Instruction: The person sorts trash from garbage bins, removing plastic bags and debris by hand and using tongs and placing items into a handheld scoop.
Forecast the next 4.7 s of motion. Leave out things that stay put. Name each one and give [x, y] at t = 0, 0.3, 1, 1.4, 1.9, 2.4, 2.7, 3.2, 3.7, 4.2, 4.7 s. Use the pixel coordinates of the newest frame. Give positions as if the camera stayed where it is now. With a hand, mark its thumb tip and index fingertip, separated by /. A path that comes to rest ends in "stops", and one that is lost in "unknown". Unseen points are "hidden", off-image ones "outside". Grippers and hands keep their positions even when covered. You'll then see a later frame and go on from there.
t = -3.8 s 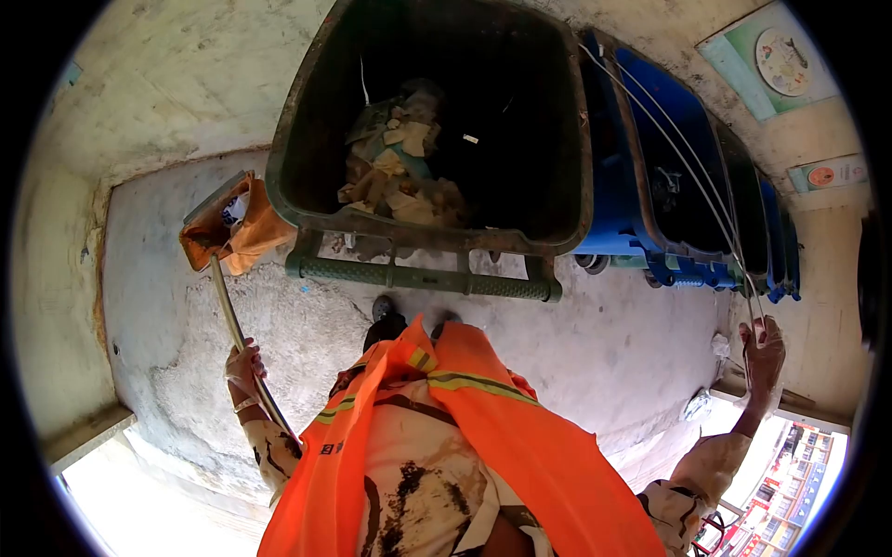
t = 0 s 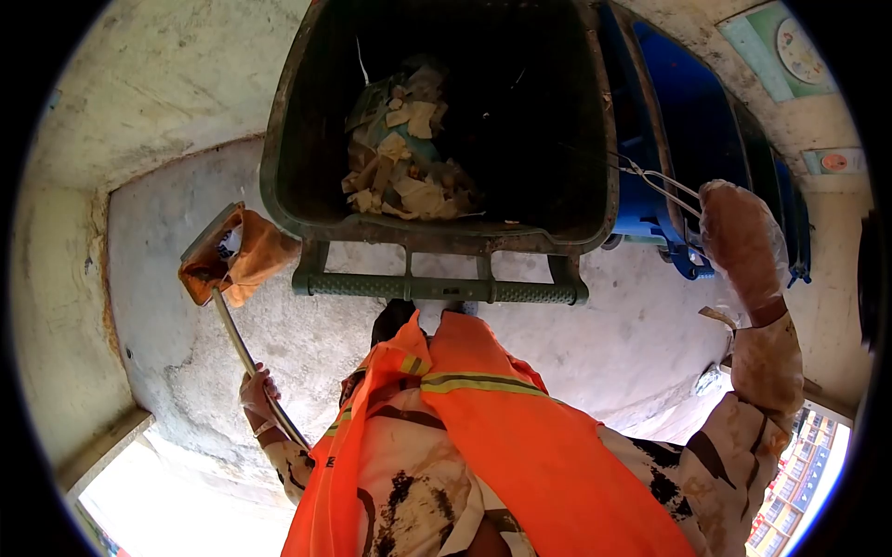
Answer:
orange long-handled scoop: [233, 259] [232, 263] [230, 267] [230, 263] [232, 265] [232, 264] [233, 261] [224, 272] [219, 271] stops
long metal tongs: [627, 167] [614, 156] [586, 113] [570, 91] [561, 155] [608, 116] [586, 123] [618, 145] [616, 162] [604, 164] [607, 164]
left hand: [264, 371]/[260, 364] [264, 375]/[259, 367] [259, 373]/[257, 368] [260, 372]/[256, 366] [261, 372]/[258, 366] [262, 370]/[258, 364] [262, 369]/[260, 364] [261, 373]/[258, 367] [255, 370]/[252, 365] [249, 366]/[248, 361] [245, 364]/[243, 359]
right hand: [718, 213]/[717, 214] [702, 193]/[702, 195] [660, 140]/[661, 135] [631, 103]/[631, 99] [666, 184]/[664, 180] [683, 145]/[682, 142] [650, 145]/[650, 141] [714, 176]/[729, 165] [692, 191]/[720, 179] [678, 182]/[693, 172] [680, 184]/[698, 174]

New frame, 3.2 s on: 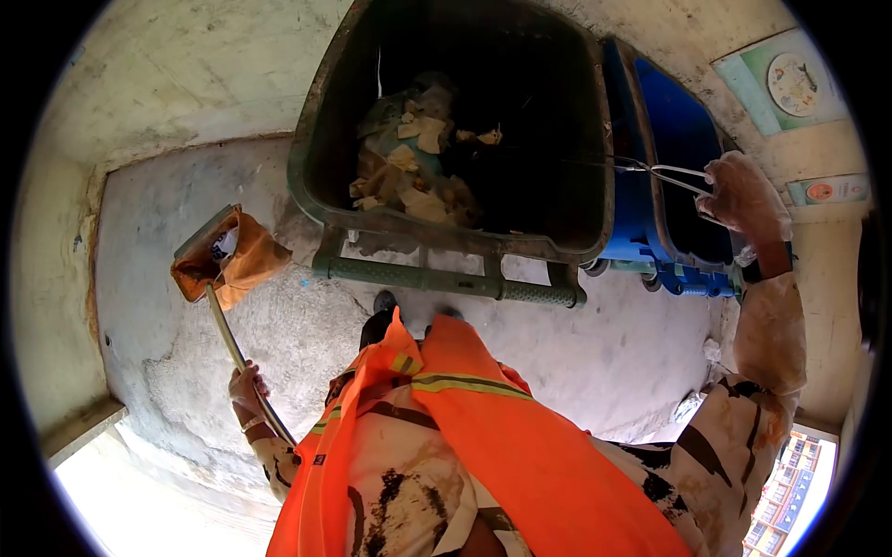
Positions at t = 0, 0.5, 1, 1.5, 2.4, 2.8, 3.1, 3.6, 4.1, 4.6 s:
long metal tongs: [620, 164] [620, 177] [610, 178] [612, 179] [602, 114] [473, 116] [547, 168] [561, 108] [606, 215] [590, 131]
left hand: [253, 367]/[249, 361] [247, 364]/[243, 359] [241, 359]/[239, 355] [236, 357]/[234, 352] [240, 363]/[237, 359] stops
right hand: [704, 192]/[717, 183] [685, 201]/[709, 192] [674, 194]/[686, 186] [675, 196]/[690, 188] [672, 154]/[701, 143] [546, 137]/[564, 124] [618, 178]/[628, 169] [664, 151]/[670, 149] [680, 210]/[693, 203] [636, 174]/[670, 176]

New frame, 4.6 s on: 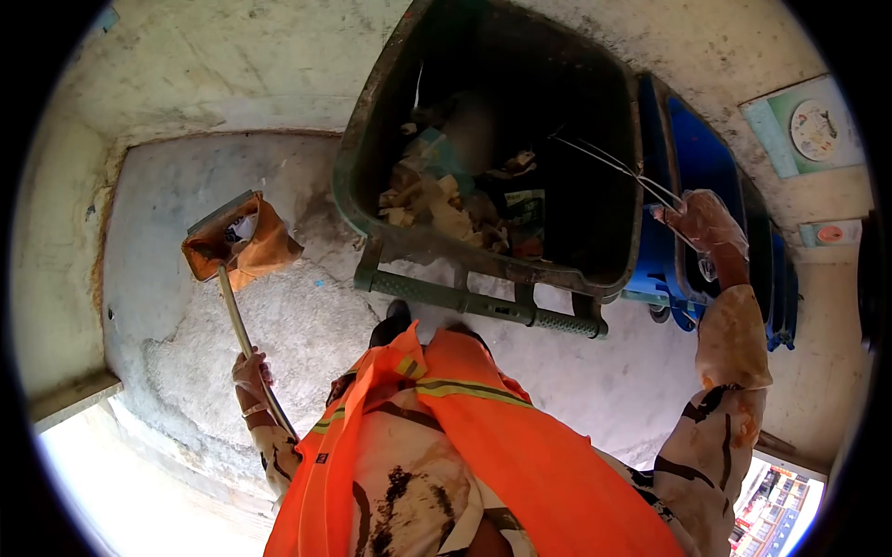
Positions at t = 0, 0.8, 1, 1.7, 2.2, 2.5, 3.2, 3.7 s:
orange long-handled scoop: [238, 245] [254, 294] [259, 285] [269, 313] [254, 302] [253, 295] [266, 298] [267, 310]
long metal tongs: [620, 167] [689, 201] [681, 219] [657, 267] [623, 219] [652, 212] [690, 218] [682, 226]
translucent white plastic bag: [471, 128] [535, 70] [573, 126] [506, 170] [506, 170] [497, 165] [566, 105] [577, 129]
left hand: [259, 354]/[256, 348] [295, 396]/[288, 390] [302, 407]/[293, 399] [315, 424]/[305, 416] [299, 417]/[289, 408] [296, 412]/[288, 405] [310, 416]/[302, 408] [317, 424]/[307, 415]
right hand: [659, 212]/[690, 216] [726, 294]/[738, 307] [719, 307]/[725, 318] [706, 318]/[729, 297] [668, 251]/[690, 240] [714, 278]/[726, 280] [733, 313]/[742, 315] [714, 323]/[722, 327]

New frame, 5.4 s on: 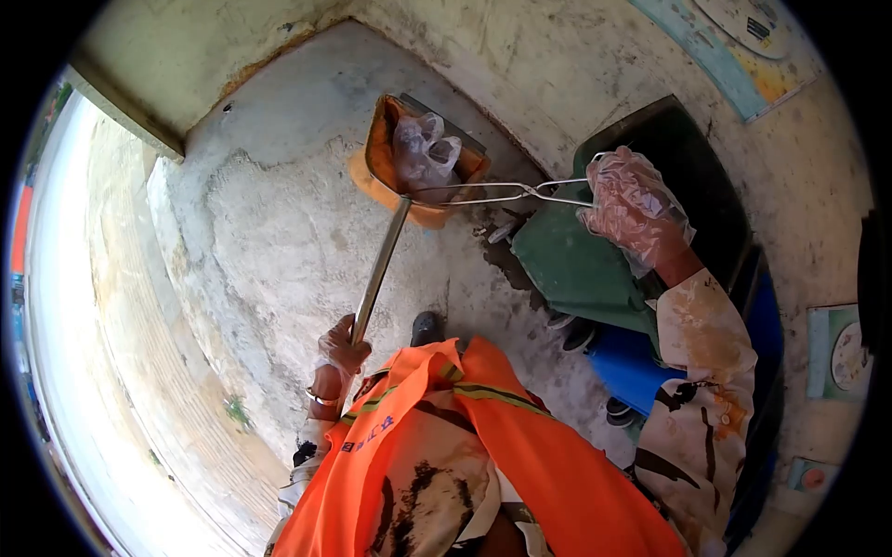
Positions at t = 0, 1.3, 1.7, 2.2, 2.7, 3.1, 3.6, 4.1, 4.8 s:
orange long-handled scoop: [417, 164] [464, 167] [496, 156] [517, 163] [514, 151] [506, 153] [503, 156] [472, 169] [514, 145]
long metal tongs: [505, 191] [683, 249] [736, 270] [702, 278] [731, 301] [705, 273] [689, 290] [683, 347] [731, 339]
translucent white plastic bag: [424, 156] [449, 167] [462, 150] [476, 159] [468, 145] [453, 141] [457, 145] [436, 158] [475, 124]
left hand: [363, 343]/[360, 322] [379, 304]/[379, 284] [416, 274]/[414, 260] [457, 290]/[452, 277] [455, 268]/[448, 257] [446, 274]/[441, 265] [437, 276]/[431, 268] [398, 277]/[393, 271] [412, 244]/[412, 228]
right hand: [610, 201]/[607, 172] [755, 352]/[776, 332] [769, 372]/[783, 370] [729, 309]/[731, 309] [767, 349]/[768, 346] [749, 319]/[754, 312] [723, 336]/[727, 330] [699, 408]/[705, 409] [655, 445]/[651, 459]

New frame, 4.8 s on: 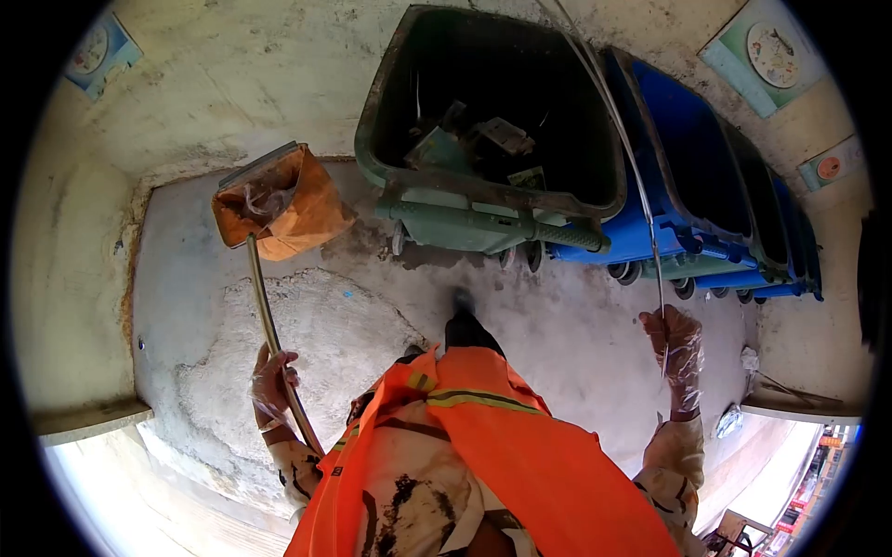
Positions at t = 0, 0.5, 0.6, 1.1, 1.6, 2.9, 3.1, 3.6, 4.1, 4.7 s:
orange long-handled scoop: [276, 205] [236, 204] [230, 212] [188, 240] [165, 256] [157, 258] [163, 254] [227, 201] [227, 225] [228, 232]
long metal tongs: [623, 139] [290, 340] [279, 354] [257, 365] [253, 370] [238, 356] [263, 336] [305, 361] [288, 349] [299, 345]
translucent white plastic bag: [268, 202] [223, 199] [214, 205] [176, 233] [154, 253] [149, 252] [155, 249] [207, 207] [213, 224] [212, 232]
blue and white printed plastic bag: [438, 150] hidden hidden hidden hidden hidden hidden hidden [412, 125] [457, 146]
left hand: [282, 353]/[275, 340] [238, 338]/[259, 314] [234, 345]/[252, 328] [223, 362]/[236, 357] [212, 371]/[222, 363] [217, 364]/[235, 370] [215, 363]/[229, 345] [232, 351]/[255, 366] [231, 343]/[252, 355] [232, 342]/[253, 349]
right hand: [644, 317]/[655, 332] [439, 391]/[450, 389] [429, 393]/[438, 392] [427, 381]/[433, 390] [436, 368]/[441, 382] [328, 352]/[331, 350] [315, 322]/[311, 315] [369, 136]/[368, 134] [411, 174]/[409, 169] [498, 148]/[498, 146]

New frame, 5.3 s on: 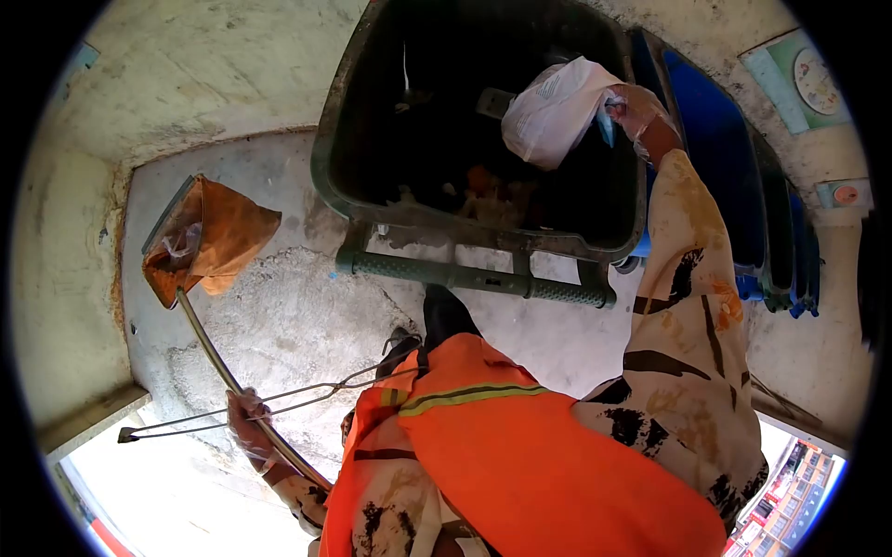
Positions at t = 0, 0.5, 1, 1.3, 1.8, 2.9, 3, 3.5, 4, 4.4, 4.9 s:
orange long-handled scoop: [203, 240] [207, 239] [207, 242] [201, 243] [199, 243] [200, 230] [200, 229] [206, 218] [209, 230] [189, 234] [75, 241]
long metal tongs: [286, 401] [278, 394] [281, 389] [287, 387] [282, 395] [297, 404] [293, 403] [311, 404] [315, 409] [308, 419] [203, 439]
translucent white plastic bag: [181, 244] [187, 241] [188, 244] [179, 246] [176, 246] [179, 237] [178, 234] [183, 223] [185, 235] [164, 245] [77, 236]
blue and white printed plastic bag: [560, 111] [509, 107] [512, 105] [518, 108] [590, 85] [667, 80] [677, 90] [685, 141] [644, 150] [650, 143] [655, 12]
left hand: [224, 393]/[246, 405] [222, 388]/[245, 401] [223, 383]/[246, 397] [222, 384]/[244, 396] [220, 386]/[239, 397] [229, 393]/[252, 409] [228, 392]/[251, 410] [238, 396]/[262, 413] [246, 404]/[272, 421] [244, 410]/[267, 424] [195, 417]/[214, 431]
right hand: [609, 87]/[606, 90] [552, 93]/[557, 91] [491, 110]/[495, 110] [525, 102]/[531, 103] [670, 50]/[672, 59] [759, 144]/[754, 144] [760, 157]/[756, 157] [752, 165]/[749, 155] [676, 197]/[678, 166] [646, 196]/[667, 135] [676, 49]/[675, 14]

